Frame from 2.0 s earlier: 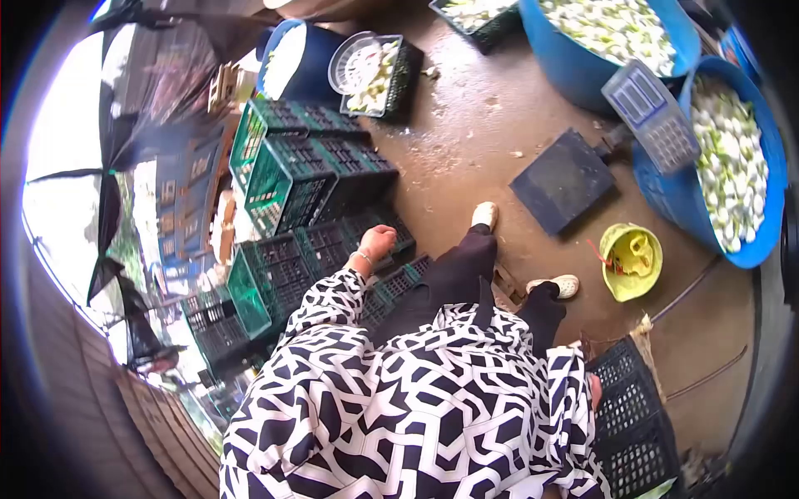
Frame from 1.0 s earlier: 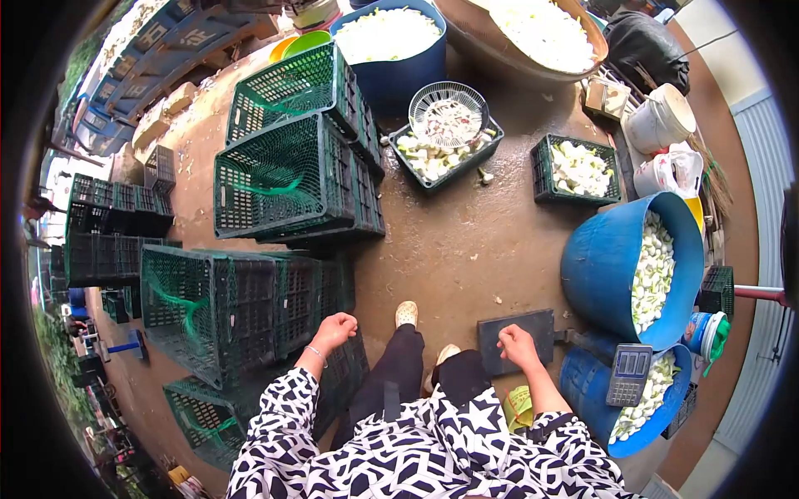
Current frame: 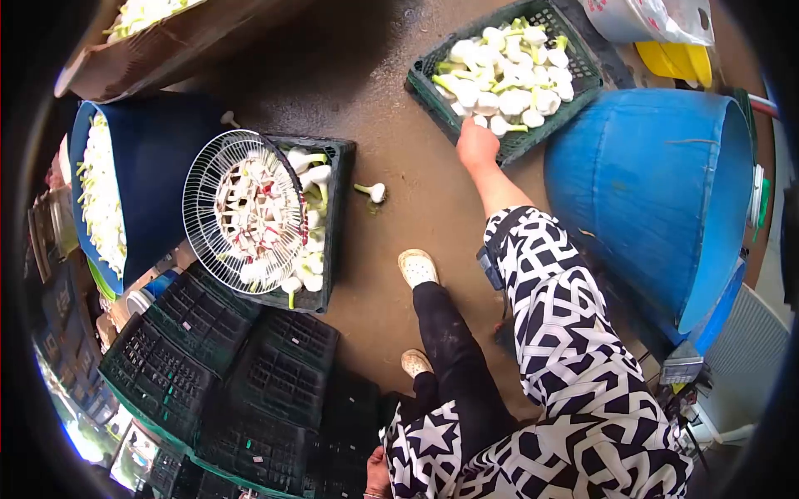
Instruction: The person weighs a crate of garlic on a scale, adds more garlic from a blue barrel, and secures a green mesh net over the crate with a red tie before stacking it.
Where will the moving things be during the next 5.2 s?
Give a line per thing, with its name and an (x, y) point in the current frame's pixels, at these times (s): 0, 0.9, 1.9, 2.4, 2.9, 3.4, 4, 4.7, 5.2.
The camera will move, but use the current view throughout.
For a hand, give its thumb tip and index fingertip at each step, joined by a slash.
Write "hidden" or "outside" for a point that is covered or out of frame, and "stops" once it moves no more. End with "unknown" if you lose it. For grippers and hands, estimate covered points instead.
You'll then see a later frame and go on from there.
dark plastic crate of garlic: (503, 79) (456, 297) (575, 357) stops
green mesh net: (503, 82) (452, 298) (561, 348) stops
left hand: (388, 450)/(394, 448) (401, 338)/(386, 322) (598, 337)/(595, 326) (575, 350)/(582, 338) (488, 396)/(481, 390) (490, 426)/(484, 421) (527, 436)/(521, 432) (687, 382)/(688, 367) (687, 318)/(675, 306)
right hand: (468, 139)/(470, 135) (499, 323)/(508, 315) (547, 382)/(546, 382) (548, 390)/(546, 384) (578, 356)/(583, 351) (584, 351)/(579, 348) (591, 377)/(594, 367) (683, 359)/(683, 350) (697, 316)/(684, 310)

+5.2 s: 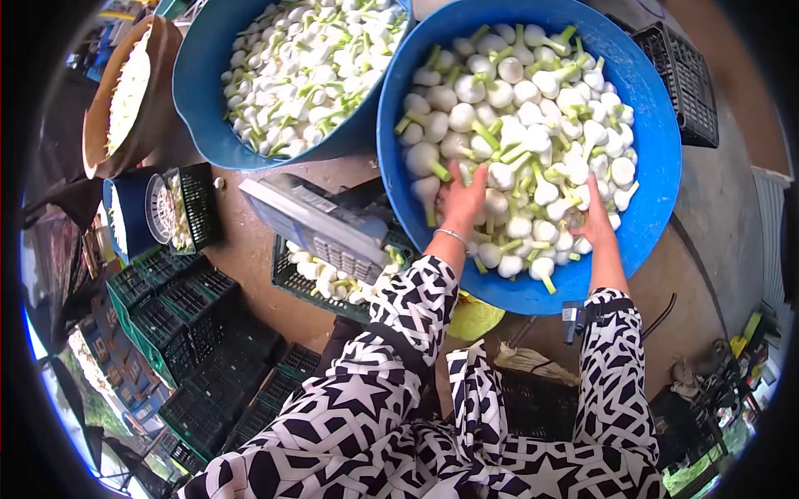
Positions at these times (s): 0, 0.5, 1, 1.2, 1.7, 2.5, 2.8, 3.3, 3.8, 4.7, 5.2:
double handful of garlic bulbs: (524, 200) (527, 184) (544, 195) (554, 205) (436, 376) hidden hidden hidden hidden hidden hidden
small handful of garlic bulbs: hidden hidden hidden hidden hidden hidden hidden hidden hidden (509, 233) (509, 289)
left hand: (488, 172)/(454, 164) (505, 147)/(510, 159) (528, 161)/(511, 157) (535, 161)/(510, 152) (409, 344)/(408, 305) (239, 318)/(251, 317) (233, 336)/(246, 335) (236, 334)/(251, 333) (270, 330)/(279, 332) (332, 346)/(336, 343) (323, 339)/(327, 334)
right hand: (588, 176)/(577, 183) (565, 161)/(541, 160) (584, 174)/(561, 168) (604, 184)/(577, 172) (503, 360)/(485, 332) (396, 353)/(409, 346) (430, 374)/(438, 371) (409, 360)/(415, 357) (434, 362)/(437, 357) (505, 233)/(518, 233) (522, 290)/(513, 278)

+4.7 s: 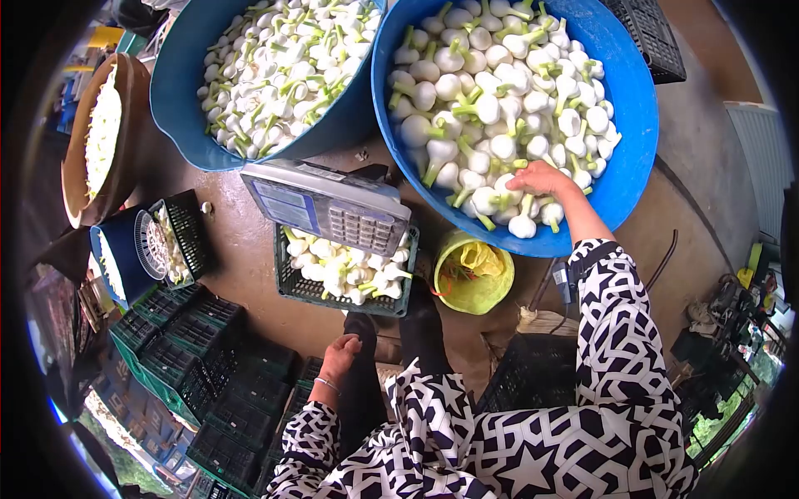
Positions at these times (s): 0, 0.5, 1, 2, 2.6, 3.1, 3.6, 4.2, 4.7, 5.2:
small handful of garlic bulbs: (512, 187) (531, 225) (389, 330) (339, 248) hidden hidden hidden hidden hidden hidden
large garlic bulb: hidden hidden hidden hidden (313, 281) (325, 269) (324, 294) hidden hidden hidden
pair of garlic bulbs: hidden hidden hidden hidden hidden (360, 262) (363, 303) (390, 364) (382, 333) (390, 333)
left hand: (356, 341)/(358, 338) (344, 337)/(346, 331) (272, 340)/(275, 338) (309, 277)/(295, 261) (317, 294)/(317, 268) (327, 282)/(332, 265) (328, 302)/(334, 288) (343, 359)/(344, 351) (343, 350)/(343, 346) (346, 348)/(349, 342)
right hand: (508, 187)/(520, 187) (545, 222)/(531, 216) (393, 327)/(393, 333) (333, 256)/(334, 242) (333, 279)/(334, 272) (359, 262)/(353, 249) (363, 308)/(359, 294) (389, 368)/(393, 354) (377, 335)/(384, 325) (393, 337)/(392, 317)

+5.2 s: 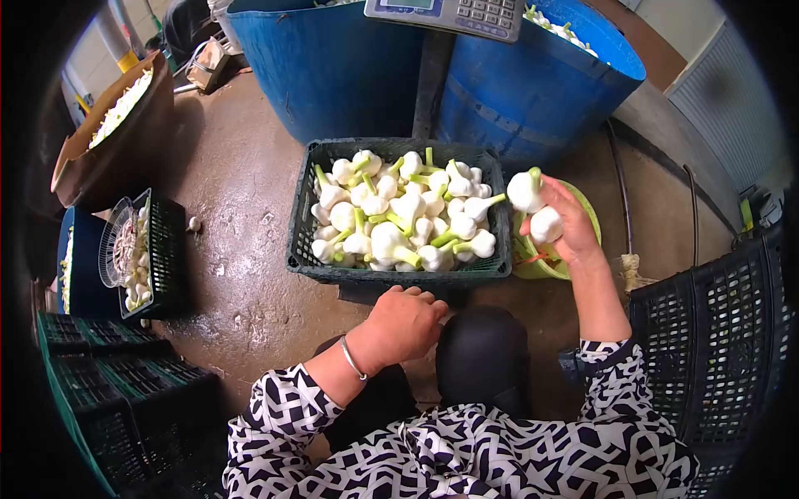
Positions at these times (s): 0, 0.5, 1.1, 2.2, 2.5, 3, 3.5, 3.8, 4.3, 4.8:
garlic bulb with green stem: hidden hidden hidden hidden hidden (385, 185) (379, 155) (404, 202) hidden hidden
left hand: (434, 329)/(438, 313) (424, 253)/(426, 220) (420, 260)/(416, 221) (286, 228)/(300, 230) (293, 235)/(296, 237) (285, 237)/(288, 241) (287, 241)/(290, 243) (287, 239)/(291, 243) (282, 236)/(284, 240) (283, 252)/(288, 260)
right hand: (551, 177)/(531, 168) (506, 187)/(507, 164) (483, 229)/(473, 213) (424, 184)/(417, 170) (413, 211)/(403, 199) (384, 215)/(395, 203) (397, 138)/(392, 149) (393, 174)/(393, 186) (377, 206)/(385, 191) (406, 169)/(416, 153)

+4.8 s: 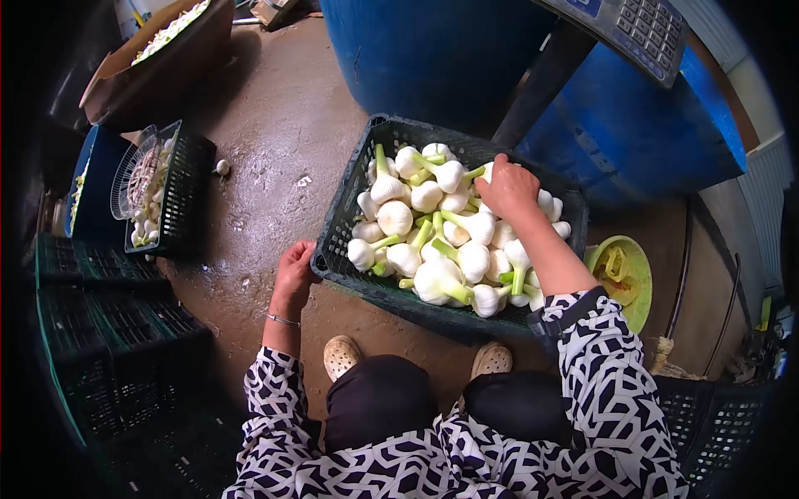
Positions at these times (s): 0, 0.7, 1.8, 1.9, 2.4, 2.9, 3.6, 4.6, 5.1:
green mesh net: (449, 232) (452, 243) (478, 303) (494, 314) (490, 303) (491, 293) (478, 280) (430, 265) (453, 250)
garlic bulb with green stem: (492, 173) (481, 191) hidden hidden hidden hidden hidden hidden hidden
left hand: (312, 242)/(317, 253) (305, 244)/(303, 255) (345, 269)/(342, 272) (335, 252)/(334, 257) (447, 295)/(461, 282) (469, 240)/(449, 237) (322, 178)/(324, 172) (323, 169)/(319, 168) (362, 120)/(367, 130)
right hand: (486, 183)/(502, 167) (492, 196)/(505, 172) (580, 311)/(574, 320) (592, 310)/(588, 316) (618, 269)/(612, 276) (617, 269)/(611, 276) (616, 245)/(621, 237) (428, 226)/(445, 209) (597, 179)/(593, 191)

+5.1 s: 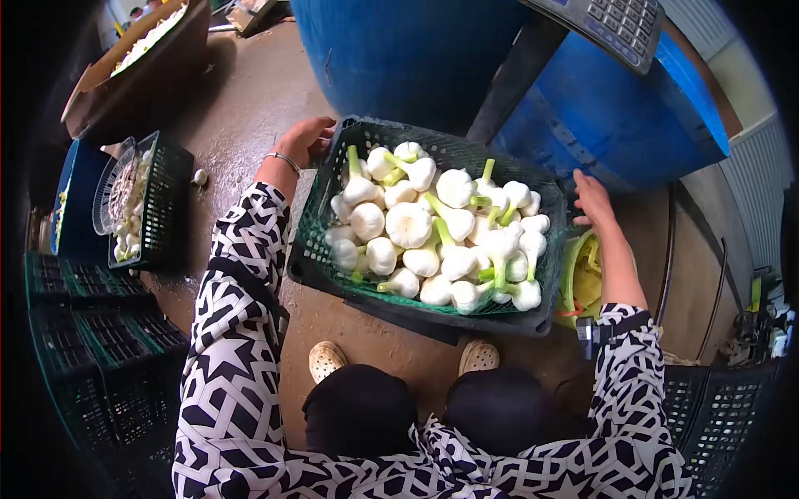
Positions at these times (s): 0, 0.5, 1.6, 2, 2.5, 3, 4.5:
green mesh net: (431, 249) (436, 246) (454, 180) (489, 236) (458, 273) (479, 202) (376, 214)
left hand: (333, 122)/(338, 132) (335, 129)/(340, 134) (332, 99)/(336, 96) (264, 206)/(257, 165) (321, 192)/(331, 202) (298, 188)/(319, 180) (408, 204)/(413, 198)
right hand: (575, 170)/(571, 183) (560, 200)/(560, 204) (627, 201)/(622, 194) (680, 235)/(681, 209) (566, 248)/(562, 237) (629, 212)/(637, 186) (355, 247)/(329, 178)

